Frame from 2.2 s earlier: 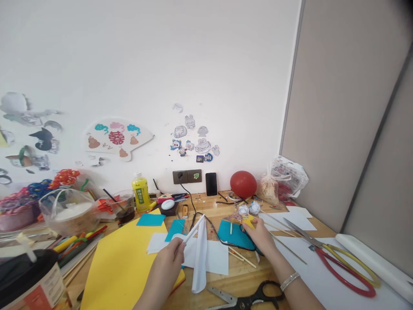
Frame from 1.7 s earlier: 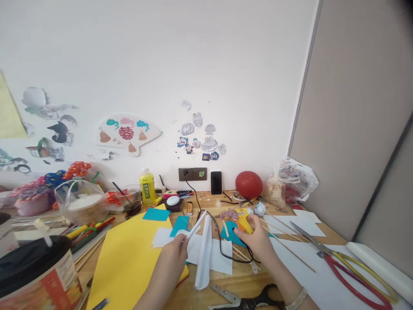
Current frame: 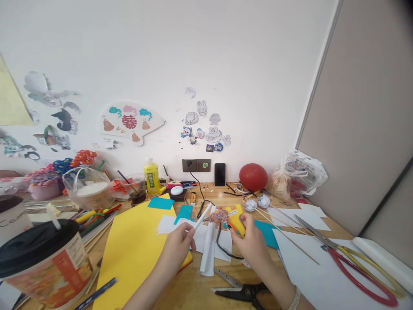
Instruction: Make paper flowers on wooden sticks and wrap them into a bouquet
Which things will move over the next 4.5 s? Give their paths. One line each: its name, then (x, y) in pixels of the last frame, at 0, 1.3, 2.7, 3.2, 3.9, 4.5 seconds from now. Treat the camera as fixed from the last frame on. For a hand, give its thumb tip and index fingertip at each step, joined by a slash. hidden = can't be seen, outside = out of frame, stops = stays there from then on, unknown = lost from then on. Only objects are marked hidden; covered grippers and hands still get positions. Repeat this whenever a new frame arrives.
thin white rolled paper tube: (191, 232) (194, 262) (180, 272) (172, 272) (165, 272) (161, 272)
yellow hot glue gun: (234, 218) (256, 221) stops
left hand: (193, 228)/(194, 237) (213, 244)/(209, 252) (212, 249)/(208, 258) (209, 248)/(204, 258) stops
right hand: (235, 229)/(238, 219) (226, 236)/(225, 220) (225, 239)/(226, 235) stops

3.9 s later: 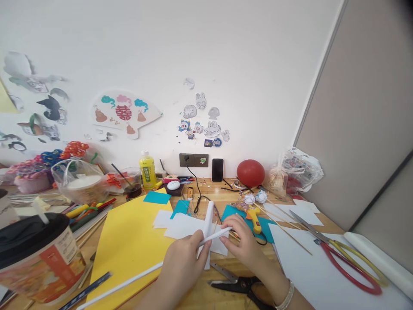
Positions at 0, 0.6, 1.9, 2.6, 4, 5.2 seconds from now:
thin white rolled paper tube: (160, 266) (156, 267) (155, 265) (154, 266) (154, 268) (151, 269)

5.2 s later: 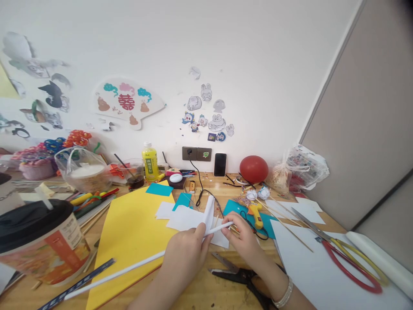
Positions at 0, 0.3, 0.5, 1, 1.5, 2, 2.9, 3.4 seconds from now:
thin white rolled paper tube: (154, 257) (153, 256) (155, 256) (163, 258) (161, 258) (163, 260) (163, 258) (183, 239)
right hand: (223, 226)/(224, 227) (224, 227)/(223, 227) (226, 227)/(224, 228) (219, 232)/(221, 217) (218, 230)/(225, 222) (216, 231)/(224, 221) (223, 224)/(223, 218) (244, 207)/(239, 200)

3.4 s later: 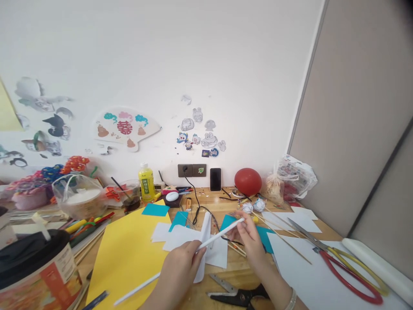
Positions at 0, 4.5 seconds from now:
thin white rolled paper tube: (179, 262) (220, 235)
right hand: (237, 222)/(234, 215) (245, 218)/(243, 222)

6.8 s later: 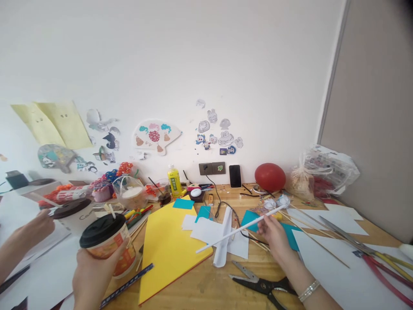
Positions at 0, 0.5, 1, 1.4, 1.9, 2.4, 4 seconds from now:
thin white rolled paper tube: (240, 229) (244, 218) (216, 238) (215, 237) (217, 238) (214, 240) (209, 243)
right hand: (262, 215)/(263, 218) (258, 213)/(255, 214) (247, 220)/(242, 221) (253, 217)/(243, 217) (253, 215)/(248, 216) (253, 215)/(249, 219) (246, 220)/(241, 228)

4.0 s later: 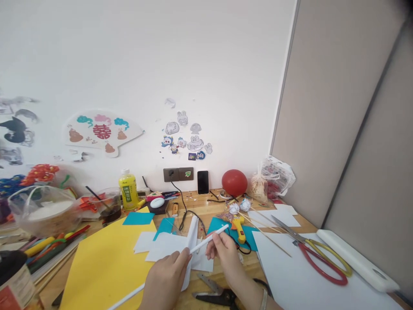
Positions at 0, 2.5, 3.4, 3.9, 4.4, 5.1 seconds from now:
thin white rolled paper tube: (170, 268) (158, 259) (157, 264) (156, 267) (155, 267) (154, 272)
black-handled scissors: (223, 296) (214, 244) (214, 248) (216, 251) stops
left hand: (187, 258)/(187, 258) (181, 243)/(181, 247) (181, 248)/(182, 251) (182, 248)/(183, 254) (182, 247)/(182, 257) (183, 250)/(183, 261)
right hand: (214, 231)/(208, 241) (220, 259)/(210, 245) (217, 262)/(211, 246) (214, 266)/(209, 251) (212, 263)/(208, 256) (215, 260)/(209, 249)

